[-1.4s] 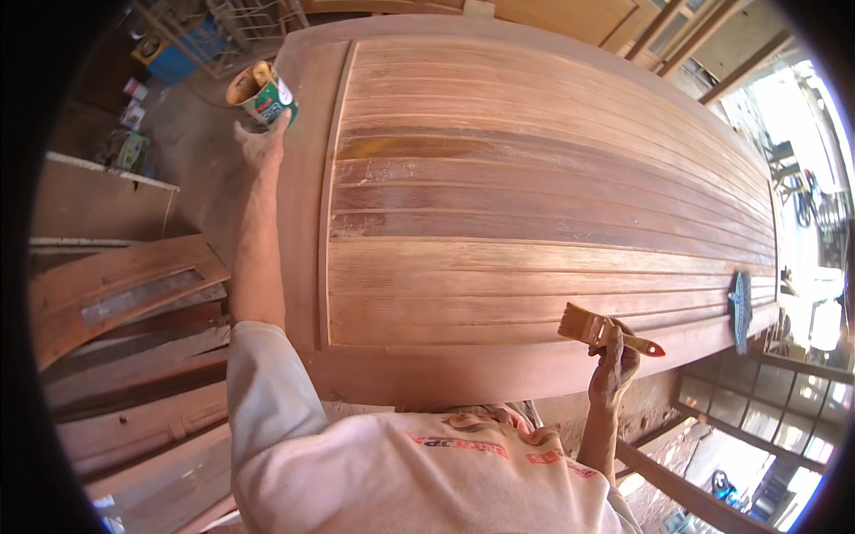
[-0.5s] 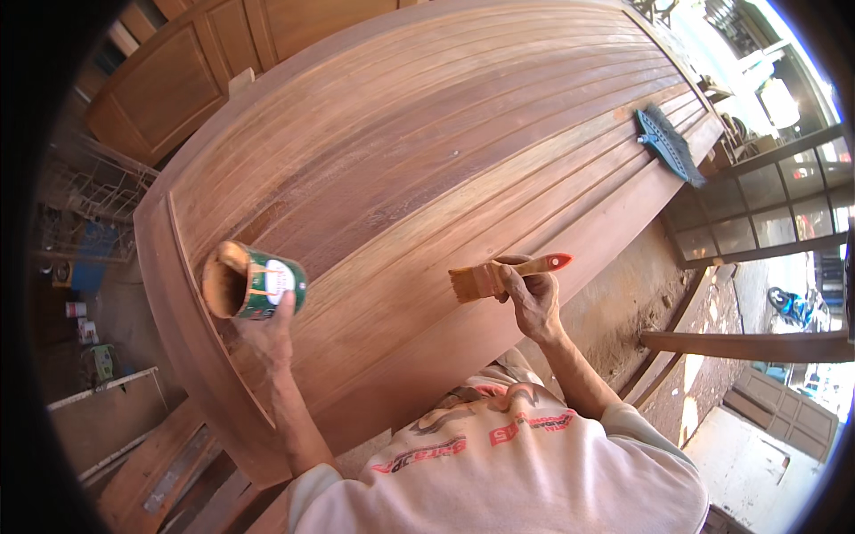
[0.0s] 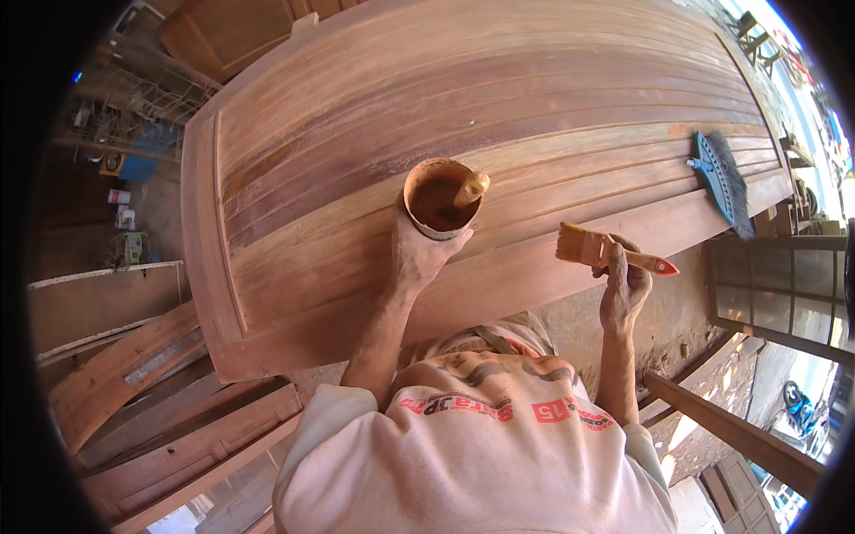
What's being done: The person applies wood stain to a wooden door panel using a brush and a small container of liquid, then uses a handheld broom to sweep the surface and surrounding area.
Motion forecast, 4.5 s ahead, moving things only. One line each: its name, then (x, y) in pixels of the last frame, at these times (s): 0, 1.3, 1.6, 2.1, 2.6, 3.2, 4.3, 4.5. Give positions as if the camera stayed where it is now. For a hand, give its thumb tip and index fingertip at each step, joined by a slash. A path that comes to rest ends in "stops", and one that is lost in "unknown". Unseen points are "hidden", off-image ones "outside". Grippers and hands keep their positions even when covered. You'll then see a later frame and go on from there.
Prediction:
green tin can of wood stain: (440, 200) (442, 237) (419, 252) (447, 257) (457, 228) (454, 226) (455, 222) (447, 220)
paintbrush with red-tipped handle: (609, 251) (512, 266) (538, 237) (557, 238) (515, 277) (477, 280) (479, 281) (482, 267)
wooden stirring stick: (469, 191) (475, 241) (485, 222) (513, 225) (496, 254) (470, 240) (462, 243) (459, 232)
left hand: (472, 229)/(442, 185) (435, 223)/(423, 193) (427, 263)/(383, 215) (446, 270)/(411, 228) (473, 256)/(413, 199) (466, 255)/(425, 197) (474, 251)/(436, 199) (466, 254)/(441, 192)
right hand: (618, 244)/(606, 235) (491, 264)/(495, 238) (494, 240)/(503, 221) (530, 244)/(533, 223) (514, 280)/(508, 254) (479, 279)/(473, 248) (483, 279)/(474, 251) (482, 267)/(473, 238)

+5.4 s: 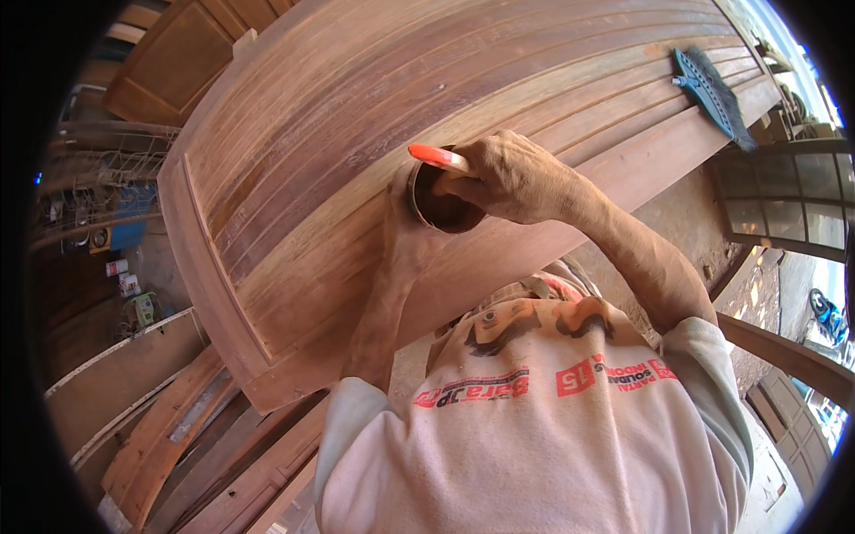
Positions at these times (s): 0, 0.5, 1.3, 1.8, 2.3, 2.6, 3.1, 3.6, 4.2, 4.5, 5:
paintbrush with red-tipped handle: (457, 163) (484, 163) (456, 167) (470, 160) (492, 178) (463, 185) (469, 183) (480, 157) (466, 175) (469, 163) (470, 186)
left hand: (475, 209)/(446, 161) (485, 213)/(462, 170) (490, 208)/(457, 165) (474, 218)/(434, 158) (482, 219)/(437, 171) (480, 219)/(435, 166) (474, 214)/(428, 159) (467, 205)/(430, 157) (464, 205)/(422, 156) (459, 208)/(422, 152) (463, 205)/(425, 160)
right hand: (447, 185)/(461, 182) (466, 185)/(476, 188) (449, 175)/(461, 165) (454, 176)/(471, 176) (474, 191)/(487, 184) (465, 200)/(466, 186) (471, 186)/(482, 181) (468, 172)/(473, 166) (463, 176)/(463, 159) (457, 173)/(464, 160) (477, 185)/(479, 172)

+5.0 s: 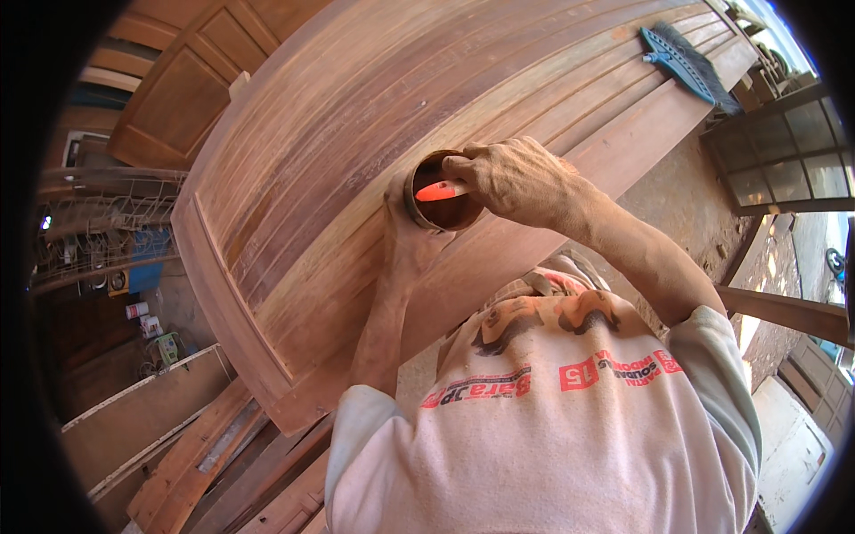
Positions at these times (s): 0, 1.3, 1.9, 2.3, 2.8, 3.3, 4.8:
paintbrush with red-tipped handle: (456, 188) (477, 174) (454, 201) (456, 217) (439, 214) (443, 245) (478, 184)
wooden stirring stick: hidden hidden hidden hidden hidden (421, 214) (456, 194)
left hand: (457, 210)/(413, 172) (463, 219)/(418, 167) (467, 223)/(415, 173) (466, 223)/(407, 183) (465, 221)/(422, 177) (460, 230)/(405, 186) (469, 225)/(407, 182)
right hand: (461, 186)/(463, 174) (480, 182)/(486, 173) (466, 199)/(475, 191) (450, 218)/(468, 201) (443, 210)/(452, 195) (454, 236)/(453, 223) (468, 195)/(466, 185)

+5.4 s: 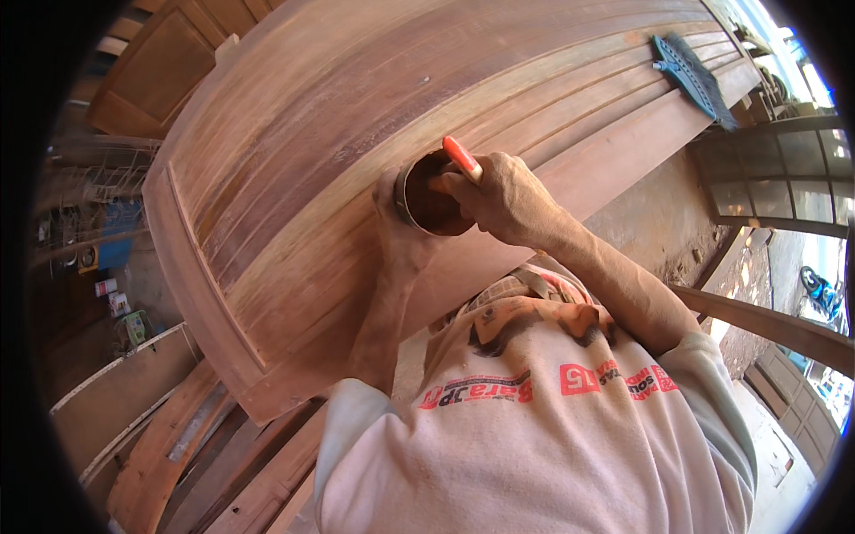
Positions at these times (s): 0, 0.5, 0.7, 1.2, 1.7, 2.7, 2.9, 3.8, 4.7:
green tin can of wood stain: (433, 196) (436, 192) (434, 199) (427, 196) (432, 205) (420, 214) (434, 204) (434, 205) (449, 208)
paintbrush with red-tipped handle: (469, 167) (471, 233) (475, 212) (438, 187) (468, 203) (425, 200) (463, 204) (445, 196) (479, 182)
left hand: (469, 217)/(409, 169) (460, 215)/(400, 173) (470, 224)/(409, 169) (455, 211)/(409, 167) (454, 223)/(396, 181) (459, 228)/(408, 182) (469, 223)/(418, 179) stops
right hand: (450, 182)/(461, 190) (474, 229)/(456, 208) (477, 214)/(464, 190) (438, 192)/(463, 190) (464, 204)/(481, 201) (425, 204)/(440, 198) (454, 210)/(460, 204) (438, 203)/(444, 186) (463, 185)/(472, 186)

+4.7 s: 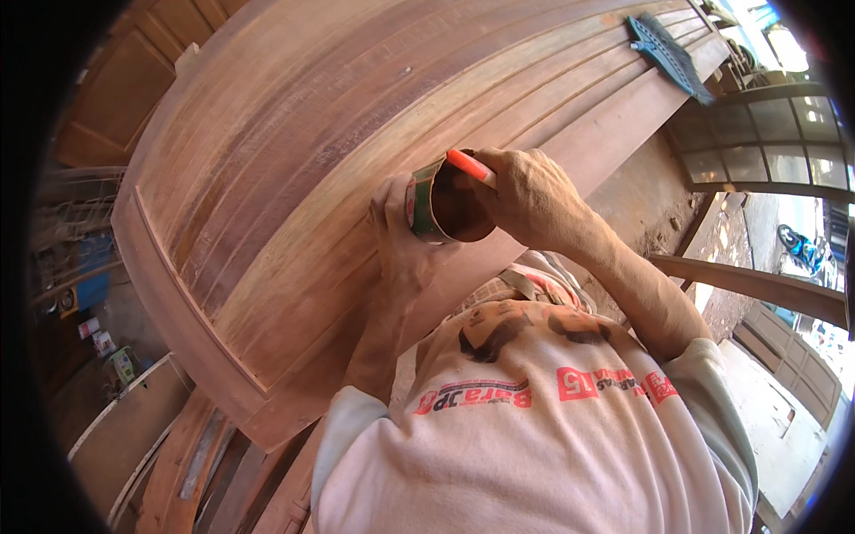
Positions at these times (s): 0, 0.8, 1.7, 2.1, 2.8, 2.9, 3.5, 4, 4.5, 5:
green tin can of wood stain: (448, 202) (428, 197) (420, 199) (419, 198) (433, 205) (432, 207) (434, 209) (429, 202) (424, 188) (432, 199)
paintbrush with red-tipped handle: (482, 172) (465, 244) (429, 190) (452, 236) (445, 185) (442, 188) (467, 193) (460, 199) (447, 220) (463, 190)
left hand: (458, 220)/(411, 174) (450, 229)/(404, 176) (448, 218)/(391, 177) (448, 230)/(398, 181) (459, 226)/(399, 175) (456, 227)/(397, 175) (448, 233)/(396, 181) (453, 229)/(394, 182) (458, 226)/(405, 174) (452, 221)/(395, 176)
right hand: (468, 177)/(474, 177) (461, 236)/(449, 216) (426, 196)/(433, 188) (449, 231)/(445, 215) (440, 184)/(468, 184) (441, 197)/(450, 190) (452, 191)/(476, 184) (447, 193)/(478, 190) (443, 216)/(440, 204) (454, 192)/(475, 184)

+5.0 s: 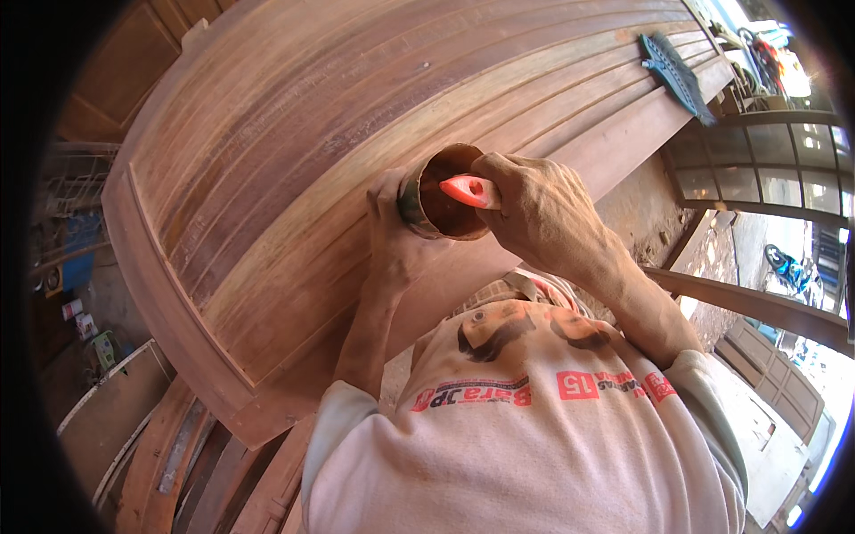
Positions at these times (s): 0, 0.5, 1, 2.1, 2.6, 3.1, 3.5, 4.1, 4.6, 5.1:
paintbrush with red-tipped handle: (482, 192) (459, 213) (483, 194) (495, 180) (479, 227) (494, 187) (462, 209) (476, 216) (480, 212) (472, 203)
left hand: (459, 222)/(409, 171) (462, 222)/(405, 173) (465, 225)/(416, 173) (463, 225)/(423, 168) (468, 220)/(414, 167) (464, 225)/(427, 170) (462, 227)/(423, 168) (466, 228)/(418, 173) stops
right hand: (474, 193)/(493, 187) (457, 211)/(455, 201) (477, 194)/(489, 186) (487, 191)/(493, 177) (484, 228)/(462, 211) (488, 188)/(494, 180) (468, 214)/(452, 199) (470, 205)/(469, 184) (482, 208)/(479, 196) (470, 207)/(478, 193)

